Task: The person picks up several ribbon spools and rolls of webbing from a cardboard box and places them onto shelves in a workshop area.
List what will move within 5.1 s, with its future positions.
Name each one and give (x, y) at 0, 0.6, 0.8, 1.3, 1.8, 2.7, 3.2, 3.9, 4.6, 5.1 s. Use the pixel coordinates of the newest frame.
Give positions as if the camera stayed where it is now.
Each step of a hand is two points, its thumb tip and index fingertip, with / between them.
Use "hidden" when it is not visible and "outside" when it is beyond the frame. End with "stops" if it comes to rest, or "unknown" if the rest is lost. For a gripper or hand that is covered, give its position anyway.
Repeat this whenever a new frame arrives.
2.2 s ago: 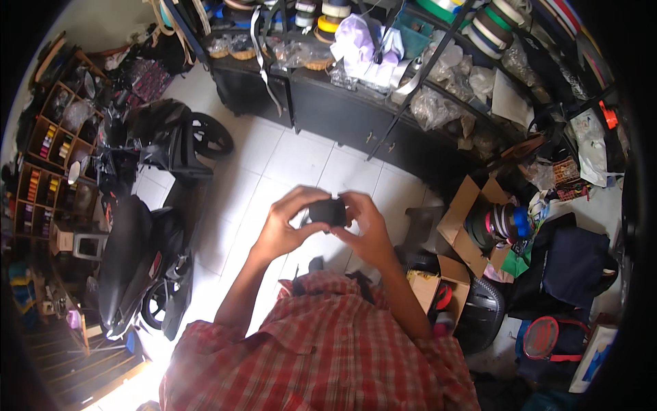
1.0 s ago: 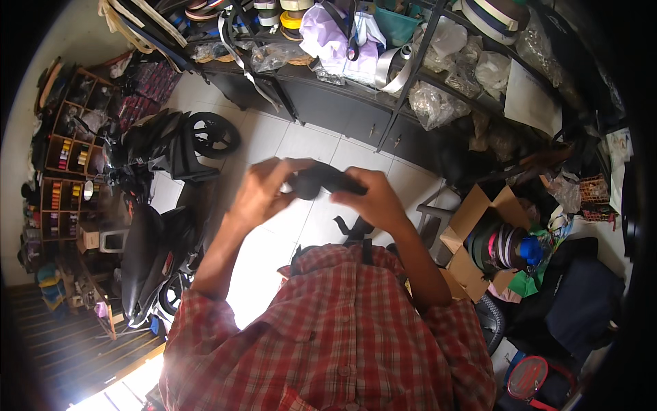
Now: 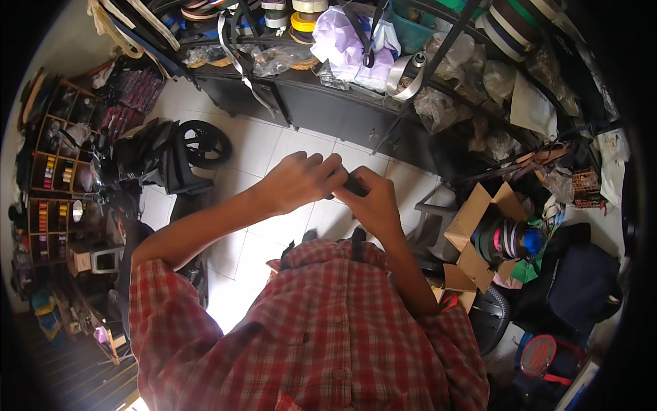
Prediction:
small black webbing roll: (344, 183) (297, 197) (287, 188) (265, 188) (257, 205) (272, 205) (302, 197) (400, 207) (447, 245) (413, 273)
left hand: (328, 192)/(335, 175) (289, 214)/(305, 178) (289, 205)/(288, 175) (264, 209)/(259, 176) (249, 223)/(241, 183) (260, 215)/(269, 192) (289, 211)/(304, 178) (391, 226)/(405, 195) (441, 259)/(457, 234) (404, 280)/(421, 272)
right hand: (331, 189)/(342, 189) (299, 207)/(307, 198) (293, 207)/(300, 193) (270, 202)/(279, 173) (251, 221)/(260, 176) (265, 210)/(279, 201) (296, 209)/(312, 179) (388, 219)/(411, 194) (440, 251)/(450, 236) (412, 277)/(416, 264)

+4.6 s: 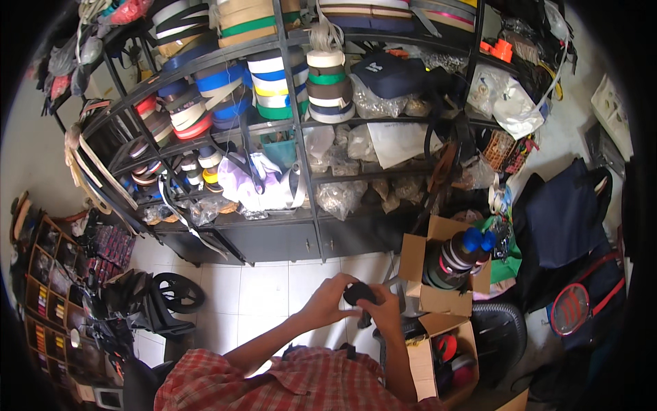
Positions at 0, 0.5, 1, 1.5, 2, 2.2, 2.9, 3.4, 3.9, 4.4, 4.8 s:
small black webbing roll: (357, 295) (345, 332) (288, 370) (264, 377) (275, 383) (273, 382) (273, 381) (272, 373) (274, 379) (271, 375) (264, 376)
left hand: (356, 308)/(356, 282) (337, 340)/(350, 328) (287, 383)/(286, 363) (270, 393)/(267, 374) (274, 397)/(278, 379) (273, 395)/(274, 374) (271, 392)/(277, 378) (268, 390)/(277, 370) (265, 389)/(273, 371) (266, 388)/(271, 365) (256, 383)/(264, 370)
right hand: (355, 303)/(362, 288) (346, 335)/(349, 325) (290, 363)/(294, 357) (266, 373)/(269, 362) (274, 378)/(280, 369) (274, 377)/(279, 368) (277, 382)/(280, 364) (276, 377)/(281, 362) (267, 380)/(272, 362) (272, 380)/(273, 360) (266, 381)/(268, 362)

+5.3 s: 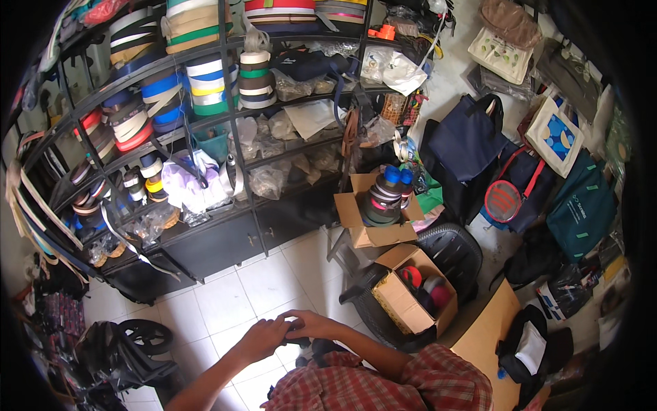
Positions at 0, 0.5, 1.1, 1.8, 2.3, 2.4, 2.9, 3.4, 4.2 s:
small black webbing roll: (291, 332) (307, 288) (330, 231) (341, 201) (327, 211) (329, 205) (336, 205) stops
left hand: (282, 342)/(288, 326) (307, 301)/(312, 276) (326, 240)/(342, 215) (338, 208)/(353, 185) (321, 216)/(339, 196) (329, 214)/(343, 192) (334, 216)/(350, 192) stops
right hand: (286, 336)/(278, 318) (312, 292)/(301, 276) (337, 232)/(330, 219) (347, 200)/(339, 193) (332, 205)/(326, 203) (336, 202)/(329, 201) (342, 205)/(331, 203) (342, 207)/(330, 207) (350, 204)/(333, 199)

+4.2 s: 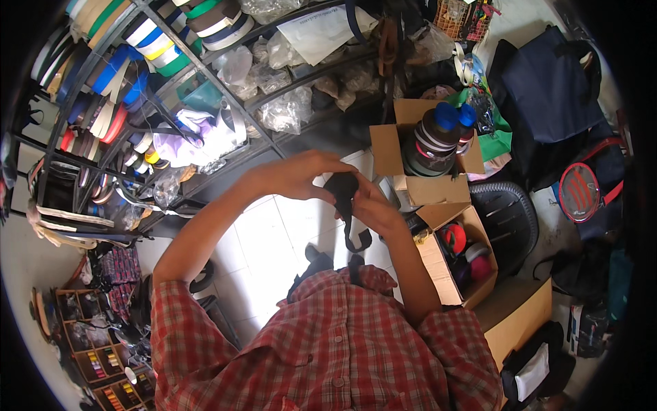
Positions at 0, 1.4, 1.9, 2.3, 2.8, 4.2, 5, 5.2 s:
small black webbing roll: (341, 186) (290, 263) (251, 329) (237, 350) (234, 350) (236, 345) (240, 343) (242, 336)
left hand: (332, 203)/(361, 167) (279, 273)/(305, 239) (247, 337)/(250, 315) (240, 360)/(232, 339) (239, 359)/(228, 338) (240, 358)/(227, 333) (244, 355)/(233, 332) (243, 346)/(235, 322)
right hand: (361, 188)/(342, 169) (294, 254)/(293, 238) (255, 323)/(253, 305) (238, 345)/(237, 331) (236, 344)/(236, 326) (240, 345)/(239, 325) (241, 339)/(242, 323) (245, 334)/(246, 317)

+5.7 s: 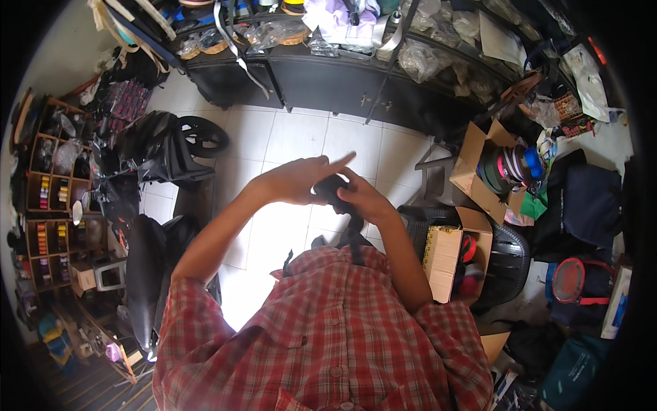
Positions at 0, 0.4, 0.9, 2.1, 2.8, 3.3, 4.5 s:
small black webbing roll: (331, 189) (364, 164) (393, 156) (357, 76) outside outside hidden
left hand: (327, 201)/(354, 158) (357, 172)/(372, 147) (383, 159)/(405, 134) (351, 83)/(349, 69) (349, 56)/(345, 42) (324, 99)/(322, 91) (441, 199)/(430, 205)
right hand: (336, 189)/(329, 174) (373, 160)/(358, 151) (401, 140)/(385, 140) (361, 73)/(369, 74) outside outside (441, 260)/(444, 256)

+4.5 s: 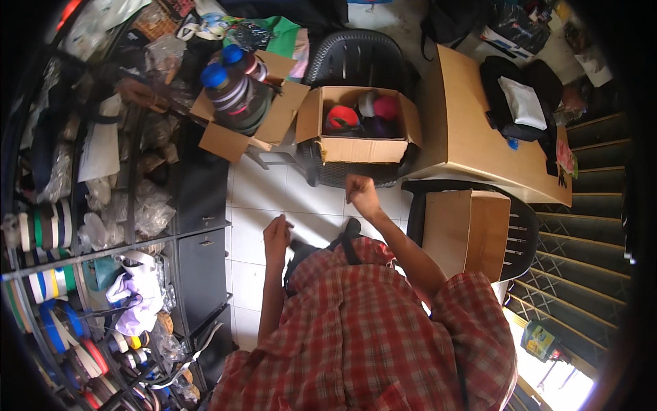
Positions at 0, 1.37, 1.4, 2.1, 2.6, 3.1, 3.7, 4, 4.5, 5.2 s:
large red ribbon roll: (342, 119) (348, 119) (349, 118) (401, 126) (409, 124) (380, 131) (220, 254) (213, 304) (206, 265) (295, 171)
left hand: (282, 216)/(291, 227) (350, 122)/(338, 115) (351, 121)/(340, 115) (369, 114)/(369, 111) (379, 119)/(376, 110) (360, 129)/(359, 123) (171, 264)/(176, 237) (198, 281)/(191, 261) (170, 279)/(176, 252) (238, 181)/(246, 164)
right hand: (353, 196)/(348, 195) (390, 160)/(387, 164) (389, 157)/(387, 160) (412, 133)/(412, 132) (419, 129)/(414, 121) (386, 132)/(383, 120) (248, 251)/(238, 210) (230, 287)/(208, 258) (245, 249)/(242, 238) (323, 187)/(323, 164)

